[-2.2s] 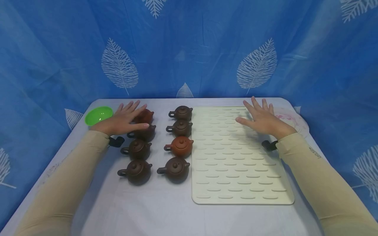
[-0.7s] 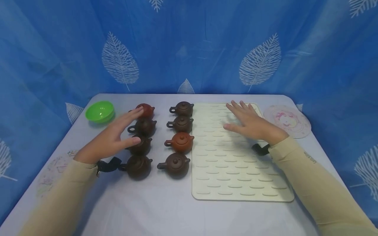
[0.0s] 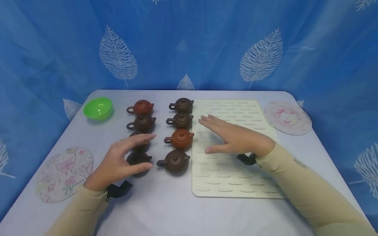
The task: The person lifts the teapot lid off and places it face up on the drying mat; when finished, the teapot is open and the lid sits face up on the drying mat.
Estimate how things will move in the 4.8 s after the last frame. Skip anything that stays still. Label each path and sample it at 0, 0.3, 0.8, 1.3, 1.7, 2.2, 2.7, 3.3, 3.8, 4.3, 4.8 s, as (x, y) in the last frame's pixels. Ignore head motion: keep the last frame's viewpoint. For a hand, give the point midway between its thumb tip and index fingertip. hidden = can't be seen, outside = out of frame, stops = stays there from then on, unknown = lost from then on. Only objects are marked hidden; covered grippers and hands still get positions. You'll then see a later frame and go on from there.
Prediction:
dark brown teapot lid: (176, 158) (176, 158) (176, 158) (176, 158) (176, 158) (175, 158) (175, 158) (174, 158) (176, 158) (178, 154) (182, 147)
left hand: (153, 152) (164, 162) (164, 162) (162, 160) (163, 161) stops
right hand: (203, 134) (192, 149) (183, 159) (179, 162) (177, 161) (174, 160) (174, 160) (173, 160) (173, 158) (176, 153) (180, 146)

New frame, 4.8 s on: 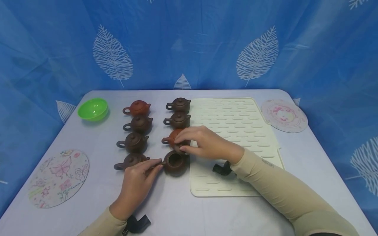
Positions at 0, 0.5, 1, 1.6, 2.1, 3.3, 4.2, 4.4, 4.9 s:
dark brown teapot lid: (180, 147) (189, 137) (206, 124) (224, 114) (237, 107) (242, 110) stops
right hand: (178, 147) (189, 135) (207, 123) (226, 111) (239, 106) (244, 110) (245, 110) (246, 108) (247, 106)

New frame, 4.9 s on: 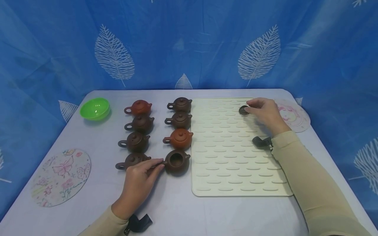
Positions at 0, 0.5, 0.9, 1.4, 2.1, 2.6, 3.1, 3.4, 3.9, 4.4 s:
left hand: (164, 164) (164, 164) (164, 164) (164, 164) (163, 163) (160, 146) (166, 134) (170, 135) (169, 138) (169, 141)
right hand: (248, 105) (247, 103) (241, 102) (233, 103) (221, 108) (203, 115) (186, 127) (182, 132) (181, 134) (180, 135)

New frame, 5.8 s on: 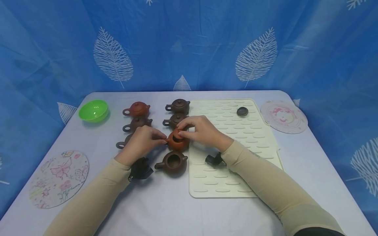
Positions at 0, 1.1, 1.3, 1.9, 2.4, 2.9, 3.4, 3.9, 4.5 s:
red-orange teapot lid: (179, 134) (191, 123) (193, 120) (206, 117) (225, 112) (241, 110) (250, 112) (249, 118) (248, 119)
right hand: (179, 132) (191, 120) (195, 118) (207, 115) (224, 112) (241, 111) (251, 111) (250, 118) (249, 118)

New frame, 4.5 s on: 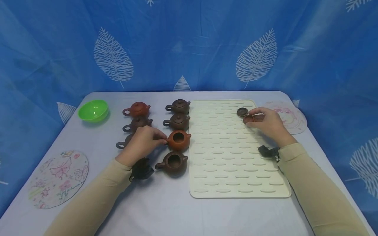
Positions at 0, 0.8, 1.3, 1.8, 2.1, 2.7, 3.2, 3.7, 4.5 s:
left hand: (167, 141) (167, 142) (167, 141) (167, 142) (167, 142) (167, 142) (165, 137) (159, 119) (169, 119)
right hand: (250, 119) (252, 115) (254, 114) (255, 113) (255, 113) (252, 110) (241, 109) (219, 107) (182, 114)

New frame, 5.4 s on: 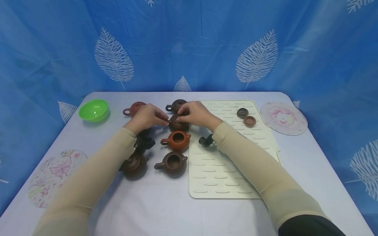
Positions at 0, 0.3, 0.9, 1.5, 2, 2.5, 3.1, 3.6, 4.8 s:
dark brown teapot lid: (178, 119) (178, 119) (177, 119) (178, 118) (181, 116) (191, 113) (216, 115) (233, 117) (254, 127)
right hand: (178, 117) (178, 118) (177, 118) (178, 116) (182, 113) (192, 111) (216, 114) (233, 116) (255, 126)

